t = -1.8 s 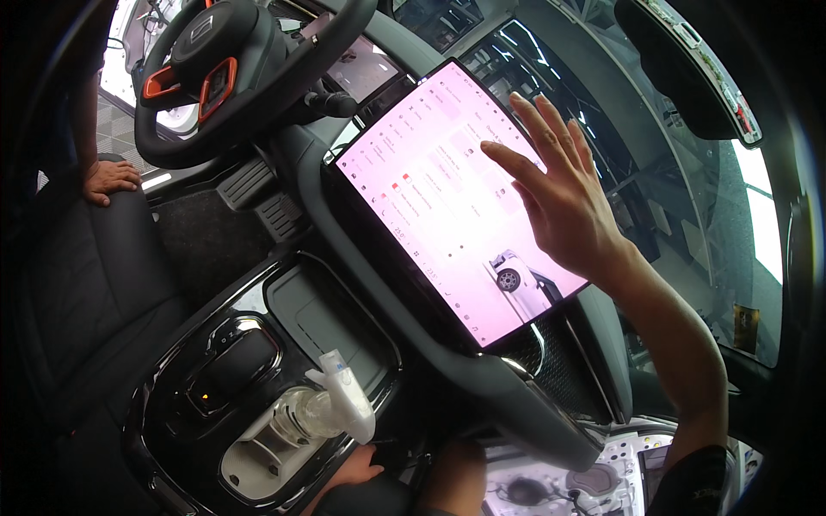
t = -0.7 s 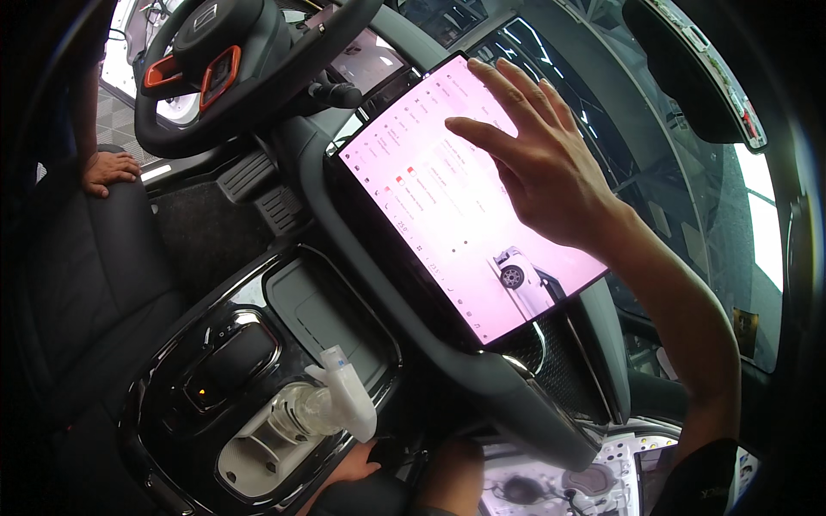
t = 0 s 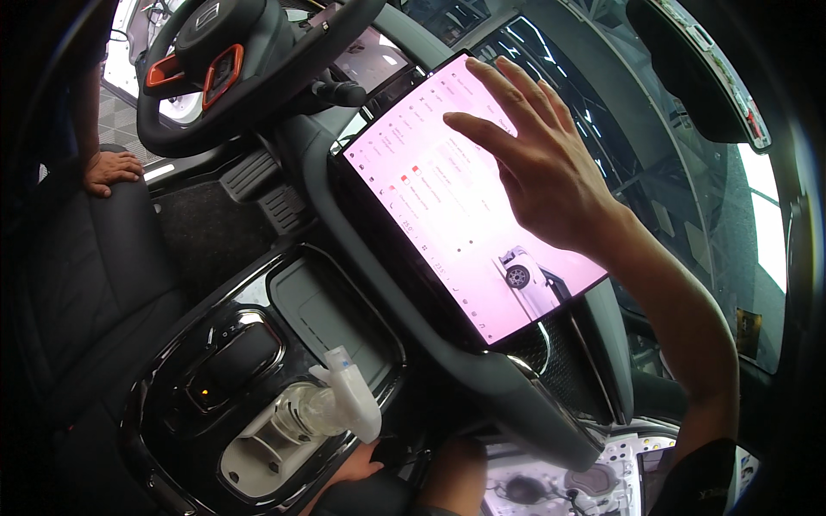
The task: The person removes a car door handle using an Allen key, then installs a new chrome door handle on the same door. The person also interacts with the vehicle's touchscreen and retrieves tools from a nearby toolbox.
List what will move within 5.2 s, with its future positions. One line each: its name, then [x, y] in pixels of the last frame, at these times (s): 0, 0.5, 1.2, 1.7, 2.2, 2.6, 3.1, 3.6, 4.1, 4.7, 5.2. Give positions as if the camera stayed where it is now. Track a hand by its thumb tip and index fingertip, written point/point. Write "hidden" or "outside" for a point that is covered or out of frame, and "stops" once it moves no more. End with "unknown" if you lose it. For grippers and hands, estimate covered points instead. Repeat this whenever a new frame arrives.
right hand: [512, 144]/[455, 121] [513, 201]/[472, 159] [494, 293]/[478, 246] [466, 313]/[456, 271] [482, 335]/[470, 298] [487, 304]/[480, 259] [449, 314]/[449, 269] [458, 291]/[454, 241] [485, 158]/[430, 158] [491, 227]/[449, 200] [454, 500]/[437, 487]

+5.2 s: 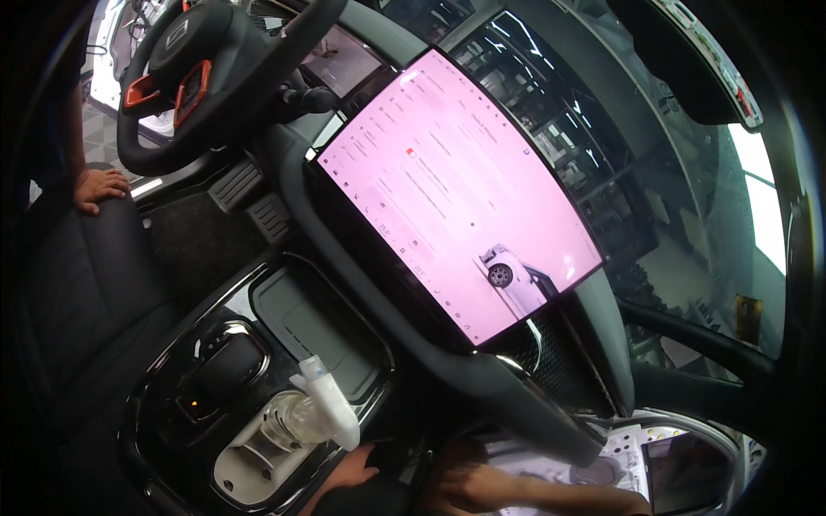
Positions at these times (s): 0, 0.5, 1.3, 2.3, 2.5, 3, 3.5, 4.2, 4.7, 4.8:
left hand: [382, 472]/[376, 444] [384, 469]/[377, 440] [382, 470]/[376, 441] [351, 438]/[340, 432] [336, 421]/[325, 421] outside/[392, 505] outside unknown
right hand: [452, 502]/[435, 488] [460, 168]/[423, 150] [454, 131]/[410, 139] [504, 502]/[496, 499] [531, 493]/[525, 489] [575, 480]/[570, 479] outside outside outside outside

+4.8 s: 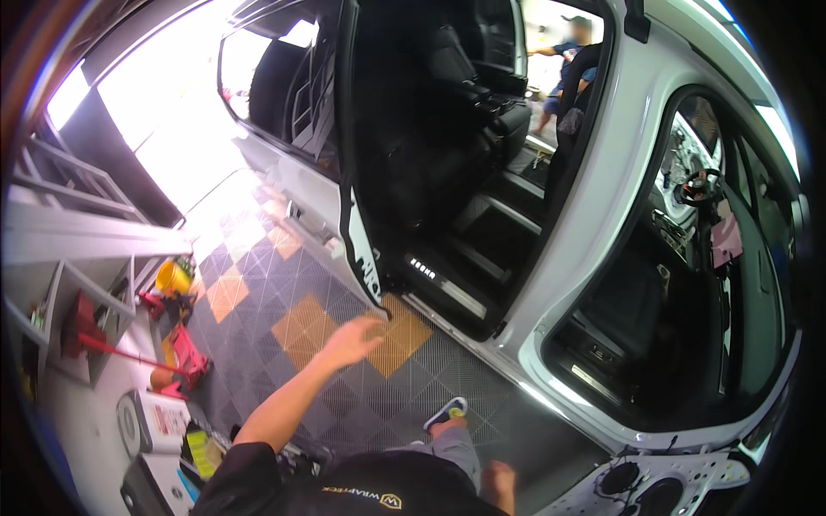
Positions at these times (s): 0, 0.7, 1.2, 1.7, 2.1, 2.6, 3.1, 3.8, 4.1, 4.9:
white sliding car door: [294, 165] [296, 148] [315, 151] [322, 151] [324, 143] [307, 129] [304, 113] [301, 126] [302, 128] [298, 133]
left hand: [382, 341]/[380, 324] [319, 253]/[319, 244] [343, 273]/[344, 262] [353, 280]/[354, 269] [353, 283]/[355, 271] [343, 278]/[350, 265] [330, 263]/[344, 244] [331, 264]/[341, 249] [332, 266]/[340, 252] [334, 272]/[333, 264]
right hand: [495, 465]/[493, 463] [454, 368]/[456, 364] [392, 460]/[391, 462] [452, 391]/[453, 389] [433, 331]/[442, 332] [365, 228]/[408, 237] [343, 221]/[384, 222] [358, 228]/[372, 233] [362, 235]/[375, 239] [368, 236]/[384, 242]

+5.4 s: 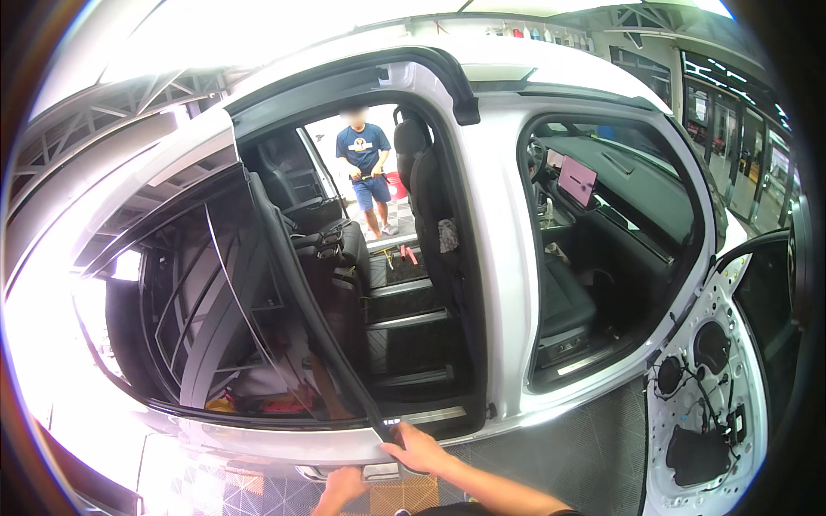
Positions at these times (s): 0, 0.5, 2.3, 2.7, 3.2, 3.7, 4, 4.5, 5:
white sliding car door: [219, 387] [225, 388] [172, 391] [285, 437] hidden hidden hidden hidden hidden
left hand: [370, 484]/[362, 469] [382, 482]/[374, 462] [304, 487]/[295, 479] [301, 488]/[293, 480] [592, 359]/[589, 358] [492, 295]/[483, 304] [493, 306]/[483, 310] [491, 312]/[482, 315] unknown
right hand: [383, 445]/[397, 432] [381, 440]/[398, 404] [468, 496]/[469, 498] [584, 504]/[586, 507] [602, 389]/[599, 387] [561, 290]/[575, 284] [561, 294]/[574, 287] [568, 215]/[567, 212] [559, 196]/[562, 188]

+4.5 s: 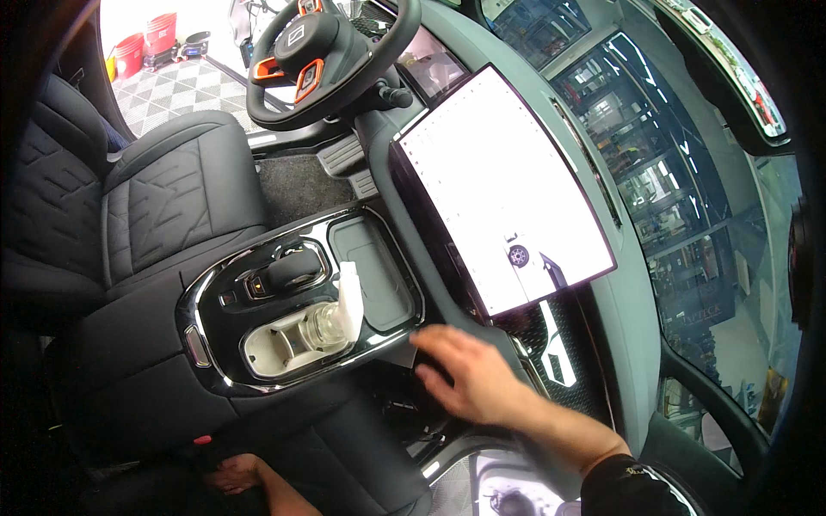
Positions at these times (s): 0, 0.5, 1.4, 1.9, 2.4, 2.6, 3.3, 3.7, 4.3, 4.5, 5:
right hand: [422, 373]/[419, 338] [396, 222]/[419, 183] [395, 271]/[411, 224] [453, 240]/[478, 196] [441, 273]/[458, 228] [435, 286]/[437, 248] [413, 362]/[387, 330] [425, 408]/[395, 385] [486, 175]/[479, 118] [517, 121]/[491, 65] [435, 356]/[405, 338]

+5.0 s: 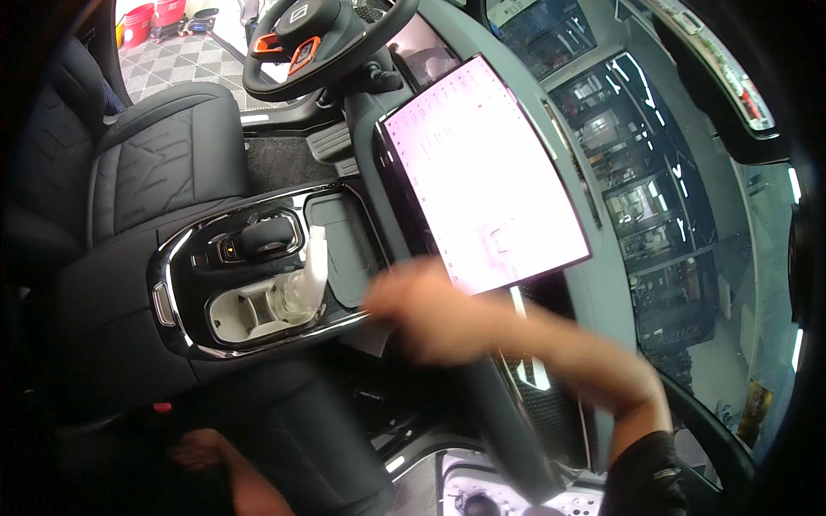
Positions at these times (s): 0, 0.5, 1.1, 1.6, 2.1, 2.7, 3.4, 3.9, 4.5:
left hand: [179, 436]/[167, 448] [169, 421]/[157, 438] outside outside unknown
right hand: [399, 334]/[370, 312] [305, 507]/[312, 495] outside outside outside unknown

